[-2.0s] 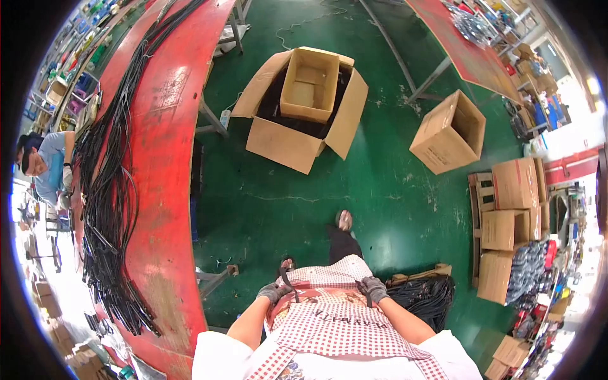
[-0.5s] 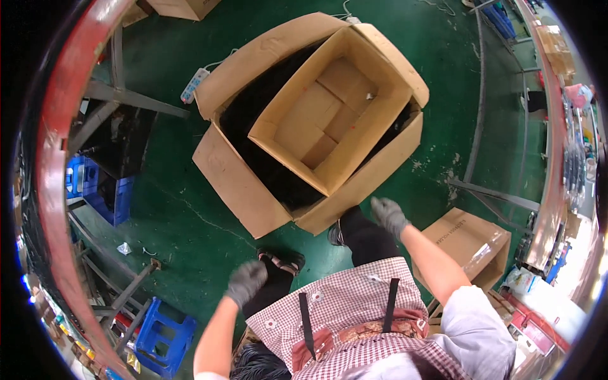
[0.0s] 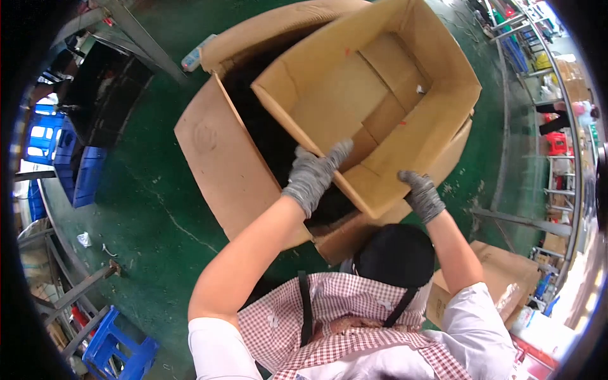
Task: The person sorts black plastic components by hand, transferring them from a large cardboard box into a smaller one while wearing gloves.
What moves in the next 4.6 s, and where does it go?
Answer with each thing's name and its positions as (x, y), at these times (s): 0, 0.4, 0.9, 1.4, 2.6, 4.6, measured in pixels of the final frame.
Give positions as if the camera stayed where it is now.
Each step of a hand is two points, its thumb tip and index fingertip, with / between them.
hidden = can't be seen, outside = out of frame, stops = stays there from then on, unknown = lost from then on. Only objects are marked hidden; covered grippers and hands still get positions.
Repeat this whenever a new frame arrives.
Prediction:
small cardboard box: (369, 106) (215, 123) (139, 203) (173, 206) (175, 215) (175, 215)
bunch of black plastic parts: hidden hidden hidden hidden (363, 127) (382, 112)
left hand: (341, 150)/(320, 146) (182, 230)/(184, 212) (159, 296)/(162, 292) (199, 259)/(200, 260) (288, 169)/(281, 164) (208, 240)/(195, 236)
right hand: (403, 170)/(399, 162) (410, 157)/(392, 150) (391, 178)/(395, 175) (370, 158)/(374, 143) (370, 143)/(366, 140) (392, 103)/(389, 95)

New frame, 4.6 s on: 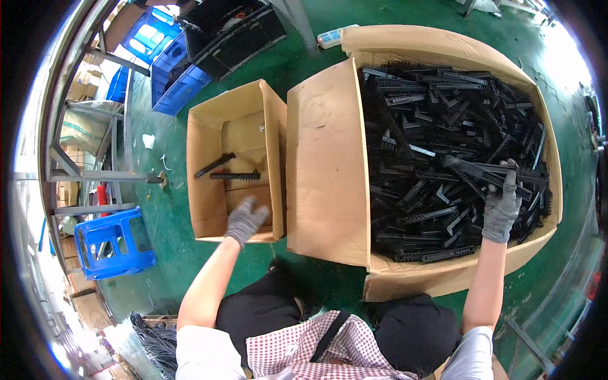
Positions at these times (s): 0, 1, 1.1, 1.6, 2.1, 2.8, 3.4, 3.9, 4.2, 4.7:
large cardboard box of black parts: (442, 163) (442, 163) (442, 163) (440, 161) (451, 172) (450, 168) (435, 167) stops
bunch of black plastic parts: hidden hidden hidden hidden hidden hidden (427, 194) (407, 147) (392, 140) (411, 132)
bunch of black plastic parts: hidden hidden hidden (466, 176) (466, 176) (466, 176) (466, 176) (466, 176) (467, 172) (484, 173)
left hand: (261, 212)/(249, 201) (297, 227)/(295, 215) (339, 241)/(353, 222) (352, 253)/(357, 247) (340, 257)/(349, 248) (426, 221)/(423, 208) (426, 221)/(422, 205) (404, 156)/(401, 136) (391, 148)/(392, 144) (413, 134)/(410, 123)
right hand: (508, 171)/(506, 160) (433, 280)/(437, 264) (434, 276)/(437, 266) (431, 272)/(431, 266) (498, 244)/(503, 244) (498, 241)/(503, 242) (487, 210)/(492, 196) (480, 195)/(477, 186) (483, 193)/(482, 183) (503, 189)/(502, 179)

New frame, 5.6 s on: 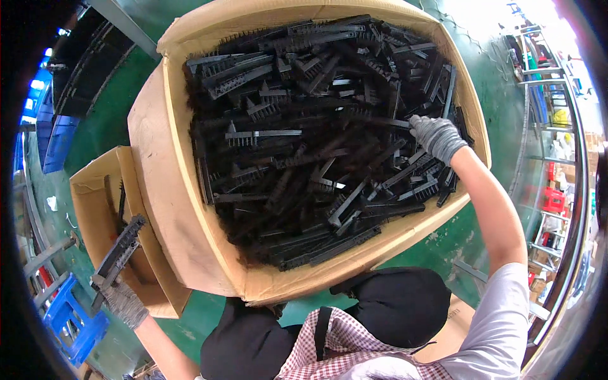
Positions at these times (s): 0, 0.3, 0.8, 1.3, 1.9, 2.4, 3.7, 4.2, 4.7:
bunch of black plastic parts: (118, 258) (122, 261) (123, 263) (109, 270) hidden hidden hidden hidden hidden
bunch of black plastic parts: (378, 122) (429, 95) (387, 79) (98, 223) hidden hidden hidden hidden hidden
bunch of black plastic parts: hidden hidden hidden hidden hidden hidden (324, 151) (174, 184) (104, 273)
bunch of black plastic parts: hidden hidden hidden hidden hidden (387, 108) (381, 112) (405, 121) (134, 251)
left hand: (99, 276)/(100, 272) (117, 277)/(100, 274) (116, 278)/(108, 277) (109, 300)/(111, 295) (193, 197)/(199, 180) (274, 108)/(279, 96) (337, 157)/(320, 157) (158, 255)/(181, 244) (109, 291)/(114, 282)
right hand: (414, 130)/(416, 125) (469, 98)/(471, 95) (458, 92)/(453, 85) (134, 208)/(138, 199) (379, 163)/(373, 154) (385, 136)/(377, 121) (389, 141)/(381, 131) (448, 130)/(450, 122) (135, 278)/(166, 277)

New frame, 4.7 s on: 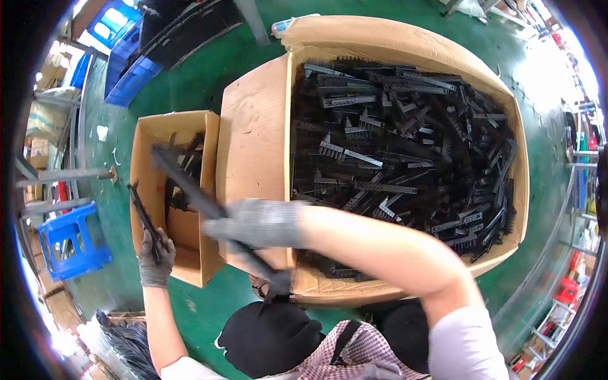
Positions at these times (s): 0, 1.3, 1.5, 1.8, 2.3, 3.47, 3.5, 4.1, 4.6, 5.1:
bunch of black plastic parts: hidden (320, 79) (323, 76) (320, 76) (306, 103) hidden hidden hidden hidden hidden
bunch of black plastic parts: hidden hidden hidden (418, 76) (433, 136) hidden hidden hidden hidden hidden
bunch of black plastic parts: hidden hidden hidden hidden hidden hidden hidden (320, 78) (316, 80) (339, 83)
bunch of black plastic parts: hidden hidden hidden hidden hidden hidden hidden hidden (414, 77) (424, 107)
left hand: (142, 236)/(151, 230) (352, 95)/(349, 88) (351, 101)/(346, 93) (340, 103)/(332, 97) (313, 127)/(308, 100) (233, 168)/(235, 150) (271, 152)/(274, 136) (354, 90)/(353, 82) (349, 88)/(346, 83) (341, 109)/(335, 103)
right hand: (207, 235)/(234, 245) (430, 87)/(425, 76) (430, 86)/(425, 71) (428, 89)/(425, 77) (435, 163)/(431, 164) (313, 248)/(313, 239) (333, 251)/(333, 242) (439, 98)/(445, 88) (426, 90)/(425, 78) (443, 122)/(443, 118)

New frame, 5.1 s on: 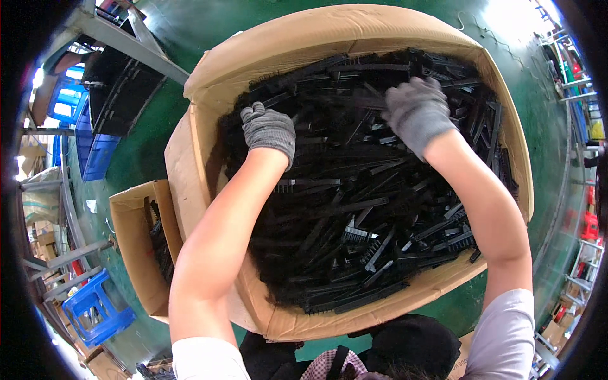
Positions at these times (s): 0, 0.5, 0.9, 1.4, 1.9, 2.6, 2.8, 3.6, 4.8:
bunch of black plastic parts: (266, 104) (145, 240) (113, 308) hidden hidden hidden hidden hidden hidden
bunch of black plastic parts: (371, 98) (378, 178) (184, 318) hidden hidden hidden hidden hidden hidden
bunch of black plastic parts: hidden hidden hidden hidden hidden (283, 190) (304, 191) (263, 217) hidden
bunch of black plastic parts: hidden hidden hidden hidden hidden (372, 173) (395, 177) (417, 232) hidden
left hand: (275, 133)/(270, 127) (162, 237)/(153, 223) (122, 305)/(112, 300) (196, 283)/(197, 275) (242, 226)/(240, 221) (283, 209)/(284, 196) (304, 199)/(308, 184) (274, 222)/(262, 208) (140, 309)/(134, 304)
right hand: (398, 110)/(399, 104) (413, 229)/(420, 228) (192, 332)/(211, 334) (275, 353)/(285, 345) (394, 224)/(392, 214) (379, 196)/(376, 188) (413, 198)/(412, 191) (425, 214)/(410, 231) (238, 274)/(245, 274)

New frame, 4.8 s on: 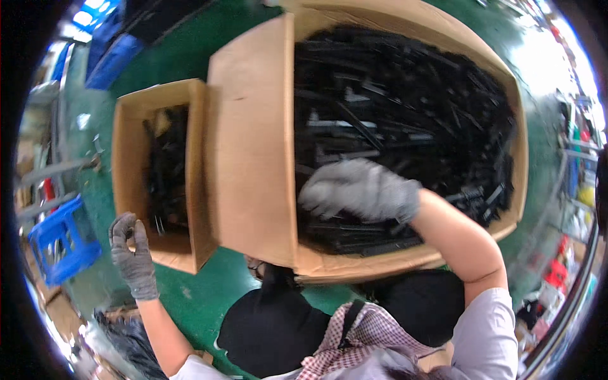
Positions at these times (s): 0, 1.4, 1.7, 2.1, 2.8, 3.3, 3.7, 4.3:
bunch of black plastic parts: hidden (362, 129) (355, 127) (353, 125) (387, 123) (317, 110) (113, 194) hidden
bunch of black plastic parts: hidden hidden hidden (385, 154) (414, 170) (448, 162) (195, 174) hidden
left hand: (137, 224)/(130, 217) (368, 159)/(365, 150) (363, 156)/(359, 143) (363, 152)/(358, 148) (391, 139)/(383, 114) (300, 89)/(294, 78) (99, 205)/(87, 195) (351, 180)/(360, 167)
right hand: (316, 180)/(311, 188) (393, 173)/(380, 161) (391, 171)/(379, 159) (392, 173)/(378, 159) (453, 190)/(450, 177) (465, 194)/(453, 197) (212, 214)/(224, 209) (374, 290)/(382, 281)

